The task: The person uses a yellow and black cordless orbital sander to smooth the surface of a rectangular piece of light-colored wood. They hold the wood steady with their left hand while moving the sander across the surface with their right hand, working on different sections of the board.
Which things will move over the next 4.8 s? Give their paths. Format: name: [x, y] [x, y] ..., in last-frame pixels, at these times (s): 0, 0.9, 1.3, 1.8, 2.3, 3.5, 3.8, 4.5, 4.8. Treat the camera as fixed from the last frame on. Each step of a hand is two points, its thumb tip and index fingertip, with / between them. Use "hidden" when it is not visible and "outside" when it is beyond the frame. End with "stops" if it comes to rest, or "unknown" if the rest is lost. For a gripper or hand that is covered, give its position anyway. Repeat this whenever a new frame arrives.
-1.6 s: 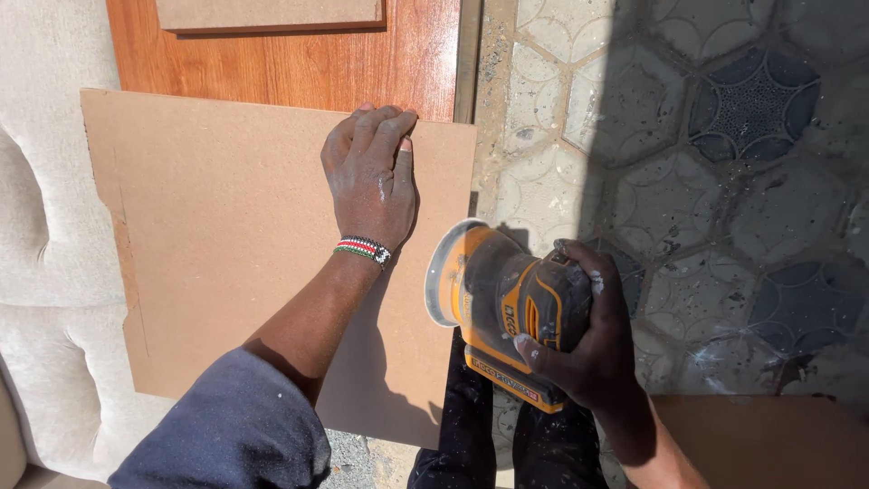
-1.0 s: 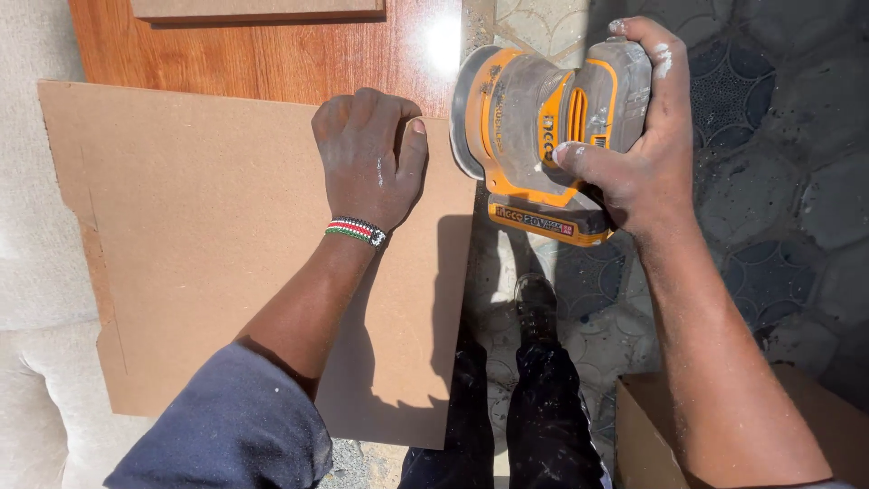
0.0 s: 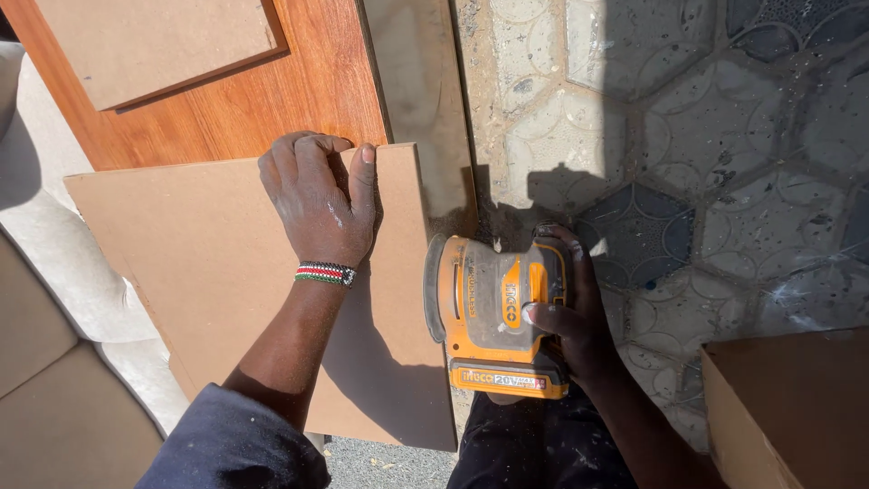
yellow and black orbital sander: [497, 310] [514, 320] [527, 322] [521, 312] [519, 284] [561, 231] [550, 327] [586, 244] [490, 282]
large light wood board: [272, 285] [289, 284] [297, 289] [285, 292] [285, 311] [281, 308] [278, 314] [332, 353] [332, 338]
left hand: [367, 145]/[342, 152] [379, 156]/[356, 163] [414, 173]/[387, 175] [419, 172]/[393, 166] [416, 178]/[386, 175] [407, 184]/[400, 179] [370, 173]/[288, 184] [451, 264]/[394, 249] [446, 209]/[314, 237]
right hand: [525, 316]/[544, 234] [519, 290]/[505, 285] [536, 285]/[522, 298] [547, 293]/[565, 233] [562, 283]/[574, 228] [601, 209]/[575, 185] [592, 310]/[570, 289] [602, 263]/[606, 114] [518, 306]/[469, 178]

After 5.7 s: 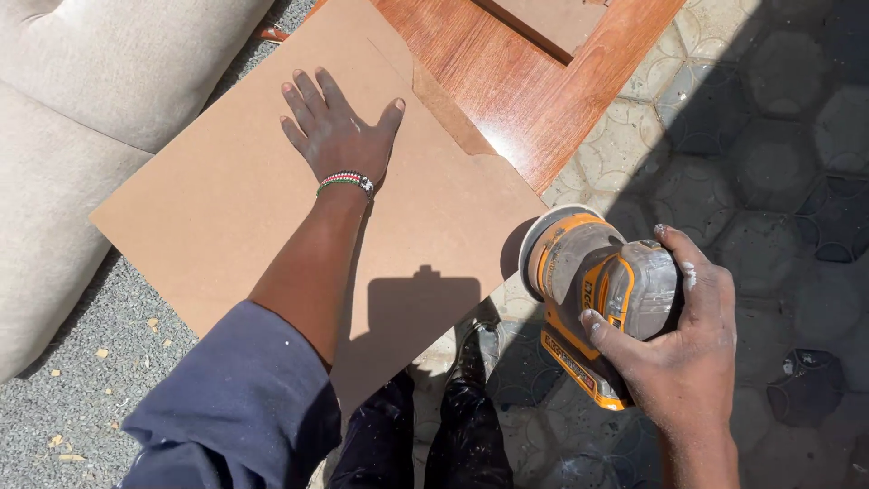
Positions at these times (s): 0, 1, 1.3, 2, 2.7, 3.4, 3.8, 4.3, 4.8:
yellow and black orbital sander: [597, 293] [640, 357] [601, 379] [569, 386] [559, 385] [537, 347] [499, 388] [533, 404] [530, 388]
large light wood board: [326, 211] [396, 217] [401, 211] [392, 190] [435, 180] [470, 176] [474, 182] [457, 177] [466, 178]
left hand: [396, 101]/[316, 70] [553, 214]/[523, 142] [556, 225]/[543, 146] [534, 217]/[533, 144] [521, 216]/[525, 144] [520, 216]/[521, 145] [529, 225]/[526, 154] [507, 220]/[523, 150] [509, 217]/[524, 148]
right hand: [594, 323]/[661, 235] [634, 388]/[707, 319] [588, 419]/[641, 347] [558, 424]/[594, 357] [594, 392]/[592, 341] [572, 339]/[558, 299] [528, 367]/[500, 342] [565, 414]/[560, 355] [556, 406]/[564, 346]

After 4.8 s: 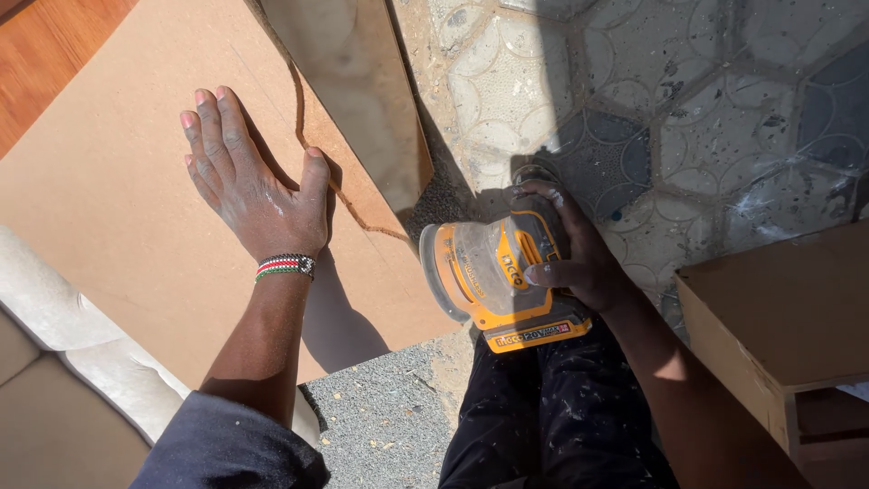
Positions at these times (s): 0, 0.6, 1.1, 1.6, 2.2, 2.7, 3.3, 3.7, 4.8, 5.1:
yellow and black orbital sander: [502, 278] [482, 260] [530, 351] [468, 250] [473, 257] [476, 228] [464, 231] [451, 95] [456, 207] [451, 93]
large light wood board: [210, 197] [214, 204] [204, 208] [202, 204] [191, 233] [205, 262] [204, 284] [203, 277] [185, 279] [198, 281]
left hand: [313, 156]/[223, 95] [308, 163]/[219, 99] [309, 162]/[216, 103] [308, 157]/[219, 100] [309, 155]/[225, 107] [332, 183]/[273, 138] [282, 99]/[271, 87] [302, 104]/[292, 95] [279, 109]/[279, 98] [300, 102]/[291, 96]
right hand: [536, 279]/[522, 192] [516, 268]/[503, 175] [557, 352]/[543, 271] [504, 252]/[500, 158] [507, 253]/[499, 167] [489, 222]/[492, 130] [484, 215]/[493, 141] [468, 76]/outside [478, 193]/[506, 106] [472, 69]/outside

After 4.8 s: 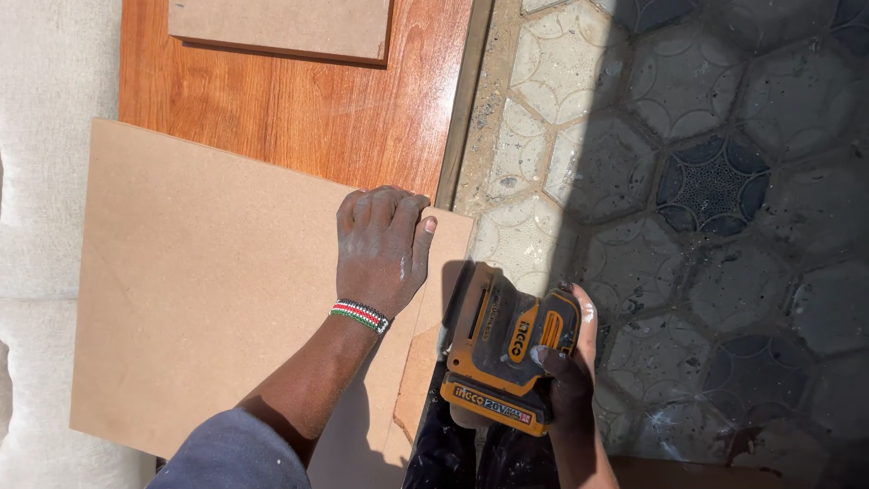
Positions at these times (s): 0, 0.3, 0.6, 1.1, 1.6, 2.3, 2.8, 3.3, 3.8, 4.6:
yellow and black orbital sander: [508, 345] [536, 258] [521, 300] [496, 323] [494, 349] [534, 257] [521, 309] [520, 319] [541, 273] [391, 372]
large light wood board: [265, 312] [262, 313] [263, 313] [280, 310] [292, 307] [267, 301] [266, 300] [265, 301] [256, 308] [221, 350]
left hand: [428, 218]/[424, 206] [438, 216]/[424, 203] [435, 217]/[420, 206] [447, 230]/[417, 206] [455, 227]/[420, 199] [430, 213]/[424, 200] [430, 215]/[424, 201] [425, 214]/[428, 199] [401, 227]/[426, 189] [275, 300]/[328, 263]
right hand: [541, 348]/[572, 287] [568, 256]/[601, 201] [546, 300]/[576, 244] [521, 301]/[505, 303] [515, 320]/[491, 320] [553, 253]/[595, 201] [542, 311]/[574, 254] [541, 323]/[577, 259] [561, 283]/[607, 214] [400, 411]/[382, 312]

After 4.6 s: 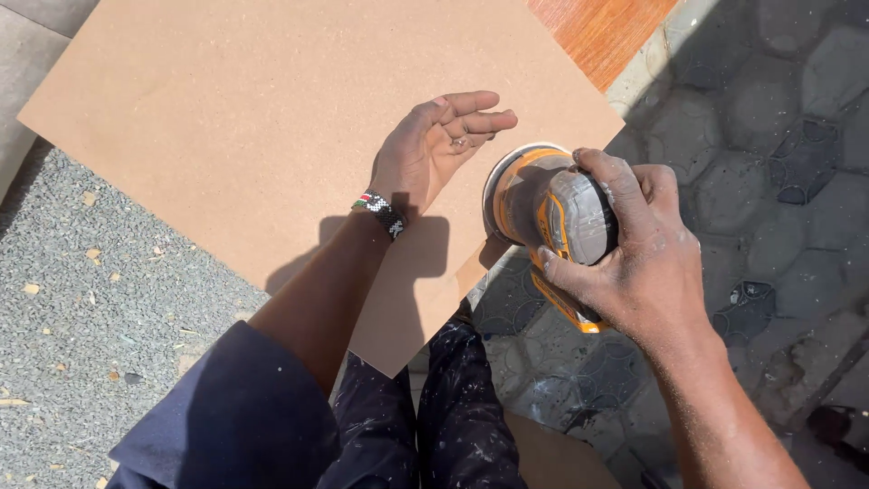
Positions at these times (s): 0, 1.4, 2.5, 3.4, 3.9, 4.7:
yellow and black orbital sander: [554, 220] [514, 214] [525, 263] [566, 232] [546, 254] [589, 215]
large light wood board: [326, 129] [319, 107] [353, 98] [364, 99] [369, 99] [373, 93]
left hand: [443, 102]/[496, 100] [444, 174]/[457, 123] [490, 168]/[480, 61] [498, 173]/[490, 67] [506, 171]/[493, 65] [511, 176]/[496, 61]
right hand: [544, 259]/[579, 160] [511, 253]/[537, 138] [517, 299]/[550, 206] [562, 255]/[606, 166] [544, 287]/[574, 197] [585, 233]/[640, 144]

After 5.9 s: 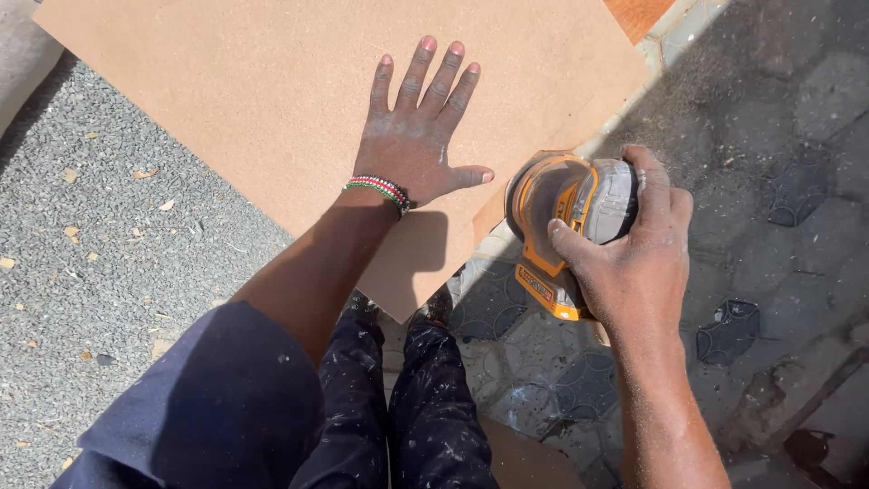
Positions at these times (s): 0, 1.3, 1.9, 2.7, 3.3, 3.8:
yellow and black orbital sander: [568, 220] [557, 233] [559, 232] [495, 310] [649, 146] [585, 215]
left hand: [494, 180]/[475, 68] [490, 180]/[472, 70] [493, 181]/[472, 72] [479, 144]/[472, 72] [465, 171]/[468, 82] [478, 176]/[470, 80]
right hand: [558, 234]/[623, 153] [546, 244]/[616, 172] [548, 244]/[613, 166] [495, 349]/[534, 263] [659, 149]/[732, 59] [580, 232]/[647, 150]

